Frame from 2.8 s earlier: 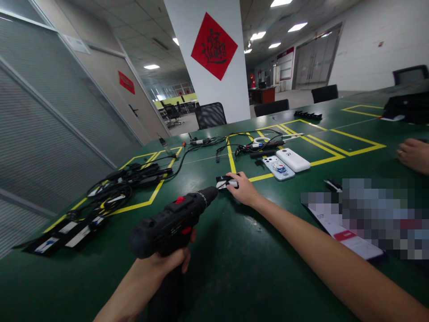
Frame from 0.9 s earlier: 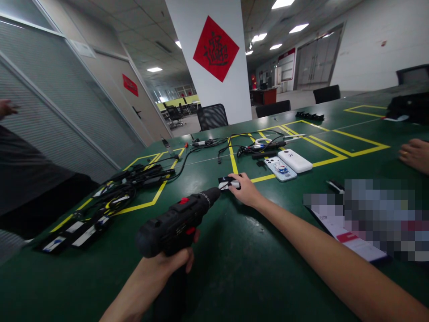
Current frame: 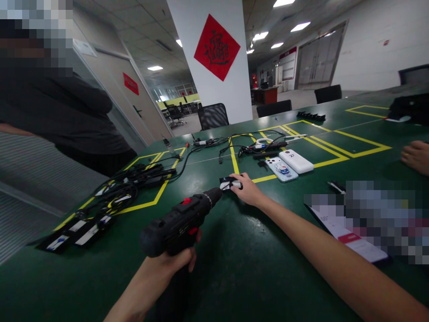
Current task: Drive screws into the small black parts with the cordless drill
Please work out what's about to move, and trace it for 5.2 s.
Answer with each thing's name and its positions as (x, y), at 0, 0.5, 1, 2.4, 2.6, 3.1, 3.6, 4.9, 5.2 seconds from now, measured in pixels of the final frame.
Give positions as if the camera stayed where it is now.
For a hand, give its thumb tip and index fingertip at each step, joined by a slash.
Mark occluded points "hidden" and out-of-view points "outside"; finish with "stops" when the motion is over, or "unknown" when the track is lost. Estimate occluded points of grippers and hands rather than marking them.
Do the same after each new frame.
left hand: (197, 245)/(197, 257) (197, 246)/(201, 247) (197, 248)/(201, 240) (199, 248)/(203, 238) (199, 247)/(202, 239) (200, 247)/(203, 235) (199, 247)/(202, 237) (199, 246)/(202, 233) (199, 246)/(203, 234)

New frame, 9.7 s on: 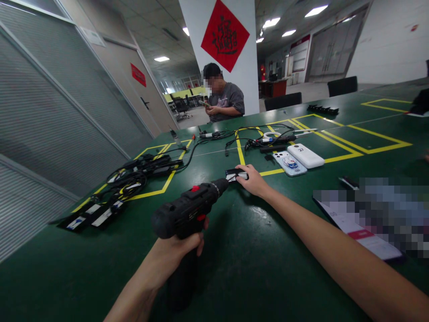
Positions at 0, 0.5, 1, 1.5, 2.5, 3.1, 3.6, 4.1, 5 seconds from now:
left hand: (204, 231)/(206, 221) (206, 232)/(207, 223) (206, 232)/(207, 225) (207, 231)/(208, 224) (206, 232)/(208, 222) (205, 230)/(207, 223) (205, 230)/(206, 223) (205, 230)/(207, 222) (205, 235)/(205, 212)

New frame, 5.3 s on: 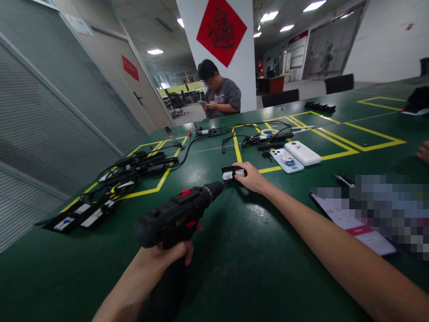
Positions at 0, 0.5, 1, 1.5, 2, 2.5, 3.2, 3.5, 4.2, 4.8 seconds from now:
black and red cordless drill: (176, 219) (180, 220) (182, 219) (183, 218) stops
left hand: (192, 237)/(199, 227) (195, 237)/(198, 222) (197, 237)/(201, 226) (196, 236)/(198, 219) (198, 239)/(201, 233) (198, 238)/(201, 232) (198, 239)/(200, 238) (199, 237)/(202, 230) (199, 237)/(201, 228) (199, 238)/(201, 237)

